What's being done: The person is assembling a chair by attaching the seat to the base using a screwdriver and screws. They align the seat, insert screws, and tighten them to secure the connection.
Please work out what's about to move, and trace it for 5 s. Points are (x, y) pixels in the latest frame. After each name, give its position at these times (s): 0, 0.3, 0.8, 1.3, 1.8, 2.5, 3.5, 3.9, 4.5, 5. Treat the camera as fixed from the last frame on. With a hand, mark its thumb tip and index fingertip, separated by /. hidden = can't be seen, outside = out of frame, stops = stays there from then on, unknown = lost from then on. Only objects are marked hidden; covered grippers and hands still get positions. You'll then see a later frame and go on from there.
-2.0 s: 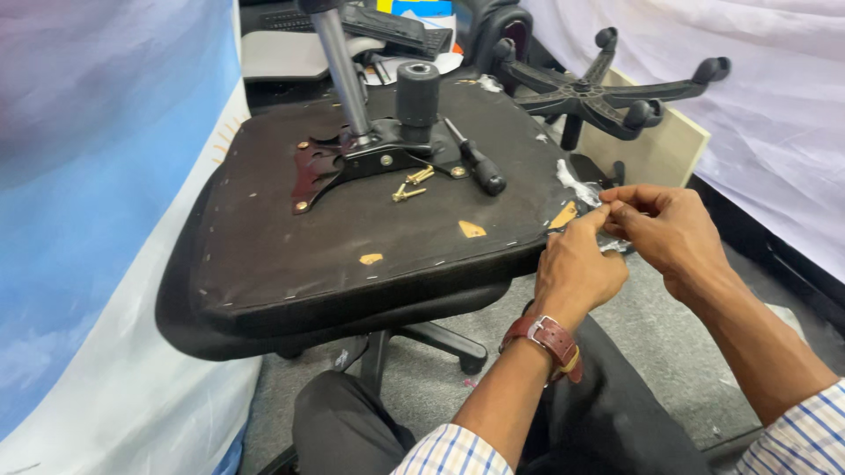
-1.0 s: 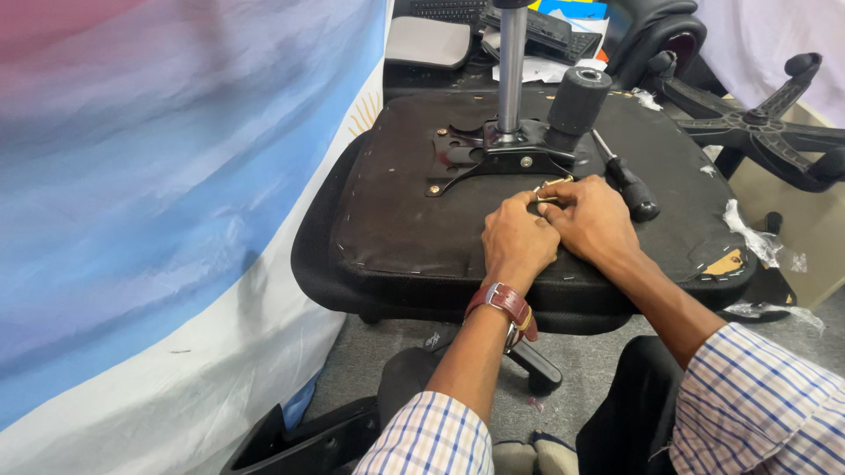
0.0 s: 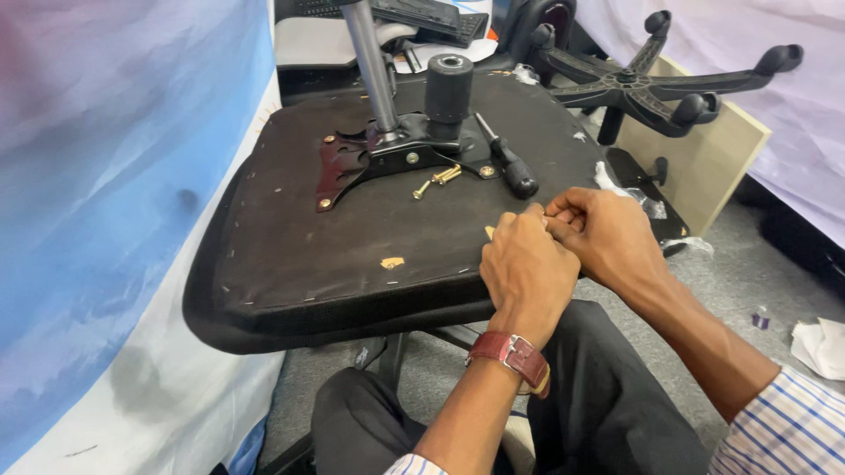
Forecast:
brass screw: (545, 220) (659, 252) outside hidden hidden outside stops
brass screw: (421, 190) (421, 190) (421, 190) (421, 190) (421, 190) (421, 190) (421, 190) (421, 190) (436, 211) (535, 205)
left hand: (554, 229)/(543, 222) (661, 230)/(648, 203) (830, 334)/(839, 301) outside outside (837, 419)/(840, 372) (539, 228)/(551, 206) (416, 203)/(382, 169) (428, 191)/(420, 210) (533, 177)/(525, 197)
right hand: (547, 226)/(552, 213) (646, 215)/(644, 195) (815, 311)/(819, 295) outside outside (835, 376)/(825, 365) (549, 206)/(533, 194) (432, 211)/(429, 191) (430, 221)/(435, 206) (535, 215)/(541, 213)

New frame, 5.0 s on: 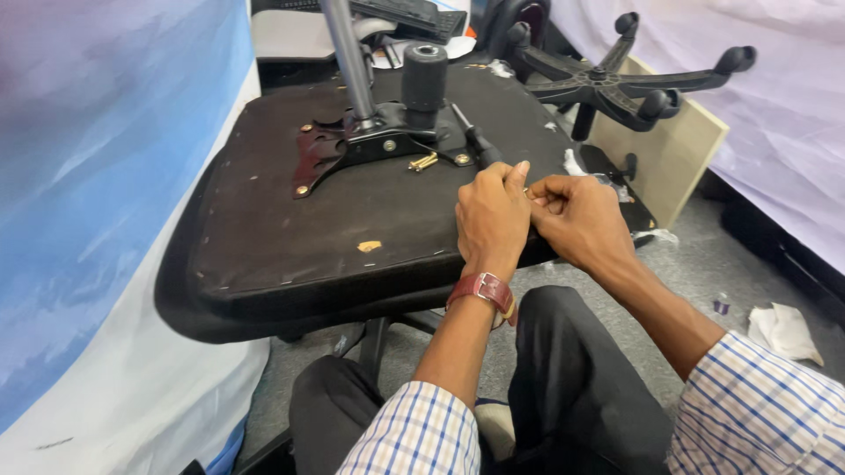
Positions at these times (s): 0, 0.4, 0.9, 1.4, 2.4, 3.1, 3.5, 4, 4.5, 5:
brass screw: (528, 193) (662, 268) (820, 356) hidden hidden hidden hidden hidden hidden hidden
brass screw: (426, 164) (426, 164) (426, 164) (426, 164) (426, 164) (426, 164) (426, 164) (420, 172) (417, 182) (448, 185)
left hand: (526, 164)/(518, 184) (673, 194)/(660, 203) (801, 343)/(795, 340) outside (803, 372)/(807, 357) (610, 221)/(607, 195) (444, 181)/(431, 158) (409, 177)/(414, 163) (410, 181)/(415, 175) (445, 182)/(442, 184)
right hand: (528, 202)/(534, 201) (654, 217)/(661, 217) (790, 351)/(816, 353) outside (813, 357)/(811, 345) (601, 193)/(601, 178) (461, 194)/(455, 172) (427, 179)/(424, 164) (424, 186)/(428, 177) (454, 193)/(451, 184)

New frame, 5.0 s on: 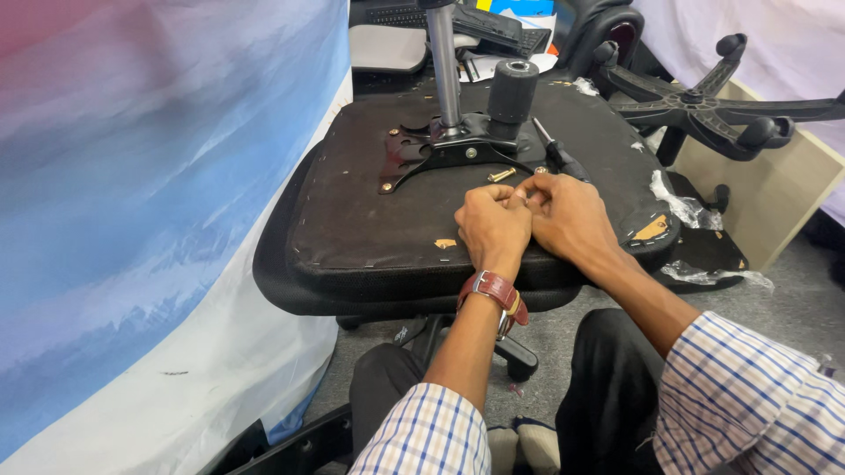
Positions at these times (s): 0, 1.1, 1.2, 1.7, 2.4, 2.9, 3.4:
left hand: (521, 194)/(516, 196) outside outside outside outside outside (666, 208)/(669, 199)
right hand: (528, 205)/(524, 197) outside outside outside outside outside (666, 205)/(673, 199)

